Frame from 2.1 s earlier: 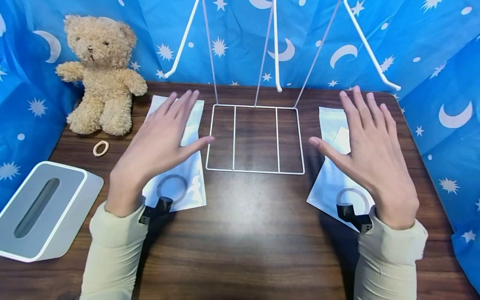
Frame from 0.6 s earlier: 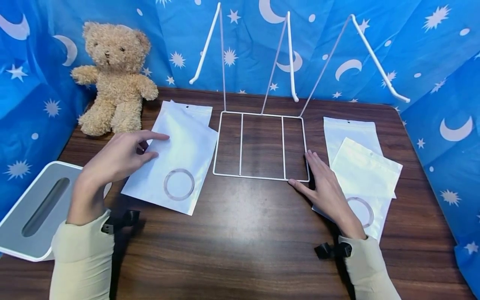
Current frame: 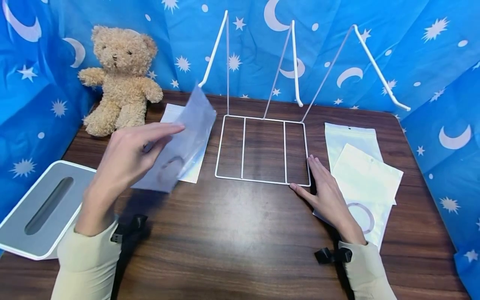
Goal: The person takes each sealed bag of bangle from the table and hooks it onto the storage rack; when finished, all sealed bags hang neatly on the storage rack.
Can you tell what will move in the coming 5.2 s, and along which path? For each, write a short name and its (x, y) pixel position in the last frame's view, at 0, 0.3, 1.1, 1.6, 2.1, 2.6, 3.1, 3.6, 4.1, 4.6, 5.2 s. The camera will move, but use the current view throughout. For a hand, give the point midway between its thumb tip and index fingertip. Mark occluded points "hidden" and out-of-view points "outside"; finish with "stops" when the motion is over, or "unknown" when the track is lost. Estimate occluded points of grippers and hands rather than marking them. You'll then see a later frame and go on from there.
sealed bag with dark brown bangle: (182, 143) (199, 133) (182, 118) (186, 115) (213, 86) (223, 75) (220, 68) (225, 64) stops
sealed bag with yellow bangle: (192, 163) (192, 163) (192, 163) (192, 163) (192, 163) (192, 163) (192, 163) (192, 163) (192, 163) (189, 145) (187, 147)
left hand: (179, 137) (174, 143) (140, 126) (146, 120) (180, 90) (196, 75) (188, 78) (168, 95) (182, 130) (182, 135) (177, 136)

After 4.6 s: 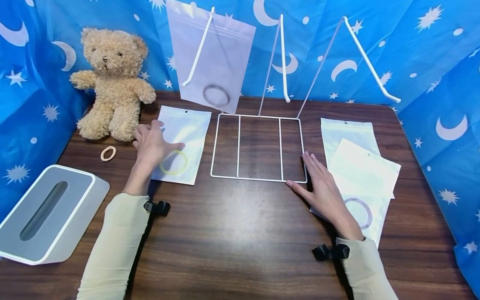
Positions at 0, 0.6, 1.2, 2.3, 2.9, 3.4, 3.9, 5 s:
sealed bag with yellow bangle: (180, 144) (177, 147) (172, 160) (270, 140) (272, 125) (273, 90) (270, 78) (268, 73)
left hand: (176, 136) (171, 136) (171, 141) (232, 130) (239, 113) (252, 81) (255, 69) (222, 143)

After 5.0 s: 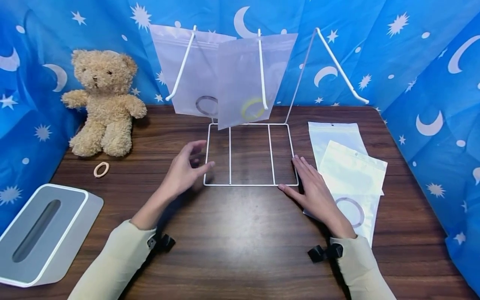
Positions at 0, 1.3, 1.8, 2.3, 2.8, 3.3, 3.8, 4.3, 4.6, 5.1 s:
sealed bag with reddish-brown bangle: (348, 189) (348, 189) (346, 190) (345, 189) (339, 165) (359, 155) (354, 149) (349, 144) (334, 120) (314, 91)
right hand: (290, 171) (329, 158) (375, 182) (368, 177) (360, 157) (380, 157) (380, 152) (375, 141) (356, 118) (337, 89)

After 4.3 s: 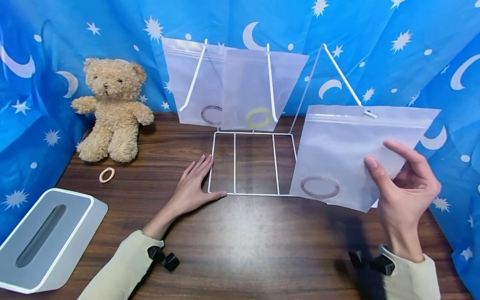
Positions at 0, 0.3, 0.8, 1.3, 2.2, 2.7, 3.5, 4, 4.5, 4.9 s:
sealed bag with reddish-brown bangle: (355, 155) (338, 132) (314, 103) (314, 100) (320, 95) stops
sealed bag with pale purple bangle: (337, 146) (337, 146) (337, 146) (337, 146) (337, 146) (343, 167) (348, 170) (362, 163) (406, 137) (425, 127)
right hand: (381, 153) (363, 130) (343, 101) (350, 102) (364, 159) (361, 163) (367, 158) (379, 148) (425, 132) (462, 132)

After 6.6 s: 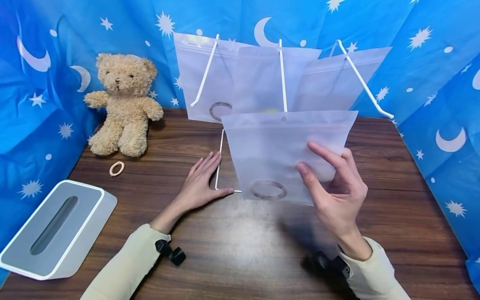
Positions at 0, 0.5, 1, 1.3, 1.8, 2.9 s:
sealed bag with pale purple bangle: (285, 156) (287, 155) (285, 152) (285, 146) (277, 116) hidden
right hand: (309, 156) (310, 154) (306, 149) (303, 139) (296, 114) unknown

